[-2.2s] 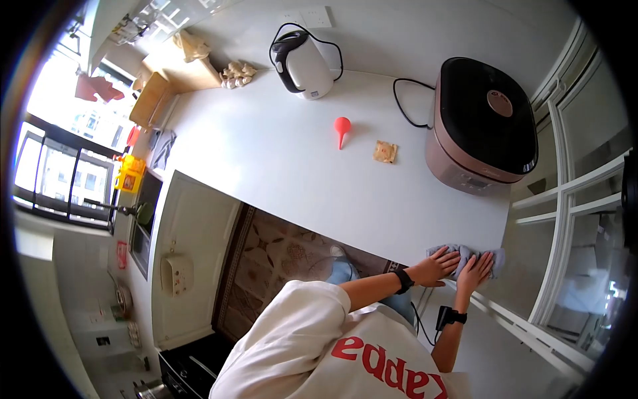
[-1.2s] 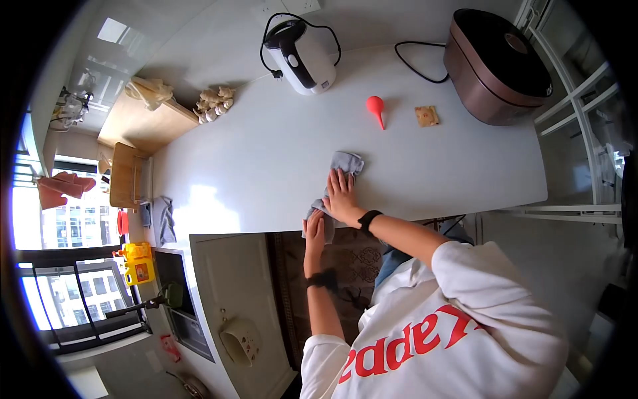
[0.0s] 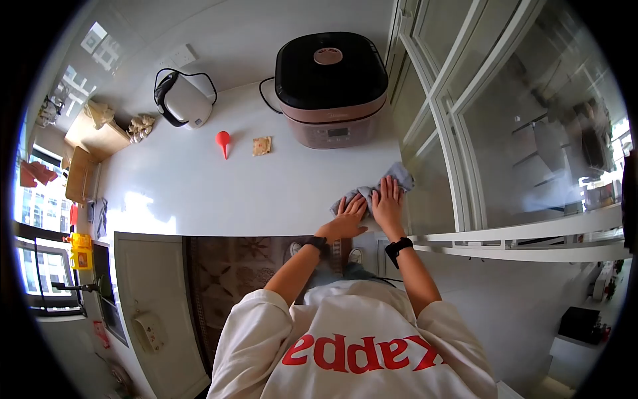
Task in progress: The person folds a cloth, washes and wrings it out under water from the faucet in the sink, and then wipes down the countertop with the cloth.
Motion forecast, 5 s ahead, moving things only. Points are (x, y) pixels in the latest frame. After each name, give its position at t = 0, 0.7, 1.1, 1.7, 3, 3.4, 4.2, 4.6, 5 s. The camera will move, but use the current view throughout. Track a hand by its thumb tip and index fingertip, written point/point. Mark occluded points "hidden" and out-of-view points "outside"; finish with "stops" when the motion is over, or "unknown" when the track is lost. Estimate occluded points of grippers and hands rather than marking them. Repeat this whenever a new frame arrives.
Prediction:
gray cleaning cloth: (371, 194) (352, 200) (260, 190) (207, 211) (352, 206) (301, 219) (280, 209) (288, 208) (294, 207)
left hand: (366, 231)/(365, 203) (330, 230)/(338, 210) (247, 228)/(247, 207) (221, 245)/(206, 228) (340, 242)/(341, 219) (287, 243)/(287, 227) (265, 236)/(261, 220) (282, 232)/(267, 216) (293, 228)/(280, 215)
right hand: (375, 193)/(384, 179) (356, 195)/(378, 188) (262, 192)/(276, 176) (204, 219)/(204, 202) (350, 220)/(367, 189) (296, 240)/(306, 203) (273, 221)/(276, 200) (285, 227)/(288, 205) (312, 212)/(316, 192)

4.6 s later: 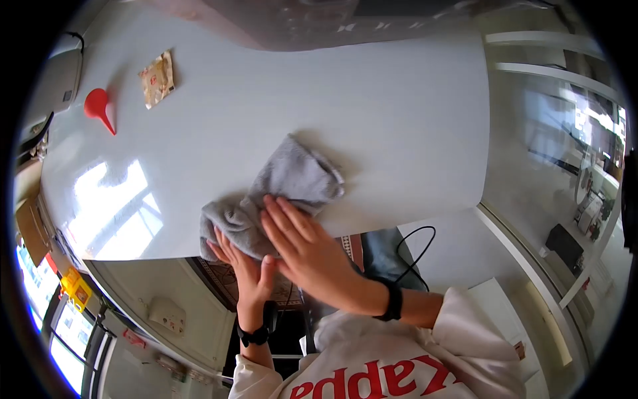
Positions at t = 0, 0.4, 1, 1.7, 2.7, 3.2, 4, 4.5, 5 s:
gray cleaning cloth: (267, 201) (281, 203) (223, 211) (182, 216) (124, 288) (95, 254) (75, 229) (73, 239) (69, 243)
left hand: (273, 255)/(231, 224) (290, 243)/(256, 216) (268, 244)/(247, 232) (234, 251)/(217, 239) (186, 326)/(157, 304) (138, 294)/(116, 276) (90, 260)/(84, 247) (75, 248)/(74, 244) (75, 251)/(69, 246)
right hand: (277, 258)/(267, 213) (327, 221)/(329, 173) (194, 245)/(194, 175) (167, 235)/(136, 186) unknown

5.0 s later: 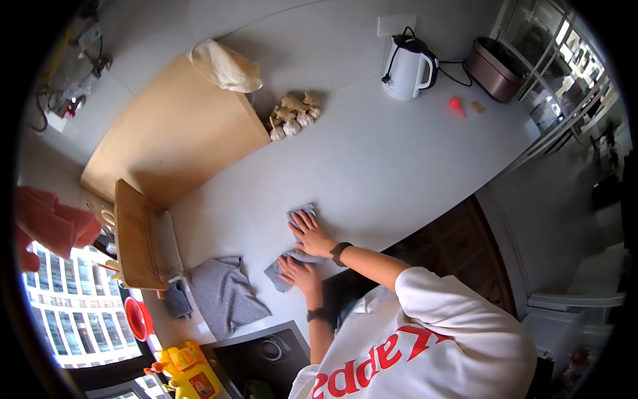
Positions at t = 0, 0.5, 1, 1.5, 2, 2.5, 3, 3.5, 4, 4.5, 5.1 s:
gray cleaning cloth: (297, 249) (343, 221) (420, 179) (483, 168) (480, 167) (398, 166) (297, 215) (307, 214) (395, 202) (459, 181) (498, 144)
left hand: (305, 264)/(288, 257) (354, 238)/(335, 227) (424, 201)/(414, 184) (483, 186)/(480, 166) (482, 181)/(478, 160) (397, 178)/(391, 162) (303, 228)/(288, 216) (314, 229)/(299, 216) (400, 219)/(387, 203) (460, 196)/(452, 179) (501, 155)/(494, 142)
right hand: (297, 245)/(290, 223) (348, 216)/(340, 200) (429, 175)/(424, 158) (491, 165)/(494, 152) (487, 164)/(493, 153) (397, 178)/(407, 161) (303, 230)/(301, 205) (318, 227)/(313, 210) (408, 215)/(403, 199) (468, 192)/(465, 179) (504, 152)/(502, 142)

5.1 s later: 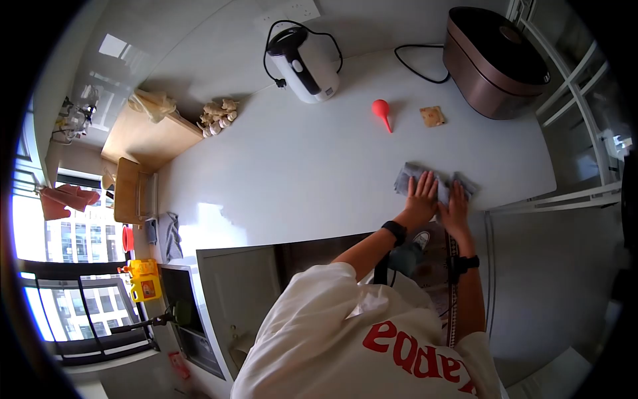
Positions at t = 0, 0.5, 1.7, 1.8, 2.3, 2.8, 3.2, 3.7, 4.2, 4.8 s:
gray cleaning cloth: (439, 187) (477, 169) (532, 163) (530, 169) (460, 189) (327, 183) (275, 202) (214, 212) (187, 223) (200, 217)
left hand: (437, 205)/(434, 181) (478, 186)/(473, 165) (535, 178)/(530, 159) (530, 191)/(528, 169) (458, 211)/(452, 190) unknown
right hand: (440, 203)/(452, 186) (483, 181)/(494, 164) (539, 173)/(545, 160) (536, 179)/(545, 165) (465, 197)/(478, 176) (328, 190)/(330, 166) (279, 216)/(278, 190) (216, 224)/(214, 204) (190, 233)/(185, 215) (203, 225)/(198, 209)

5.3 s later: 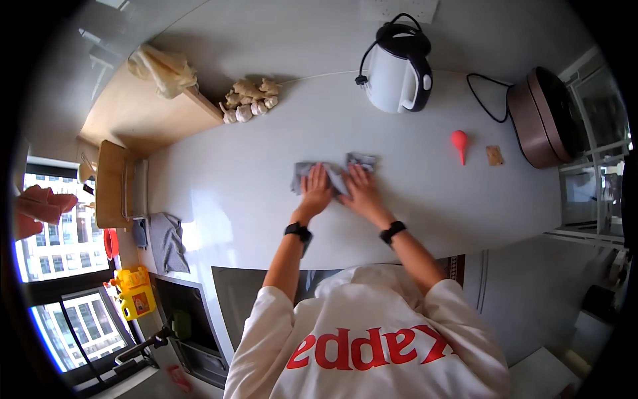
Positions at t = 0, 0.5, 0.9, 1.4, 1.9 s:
gray cleaning cloth: (335, 177) (410, 209) (360, 239) (250, 224) (201, 229)
left hand: (330, 189)/(322, 168) (399, 219)/(404, 196) (348, 247)/(358, 228) (246, 242)/(244, 223) (205, 243)/(196, 230)
right hand: (342, 196)/(345, 172) (412, 227)/(428, 210) (352, 262)/(374, 246) (257, 250)/(255, 224) (214, 242)/(203, 223)

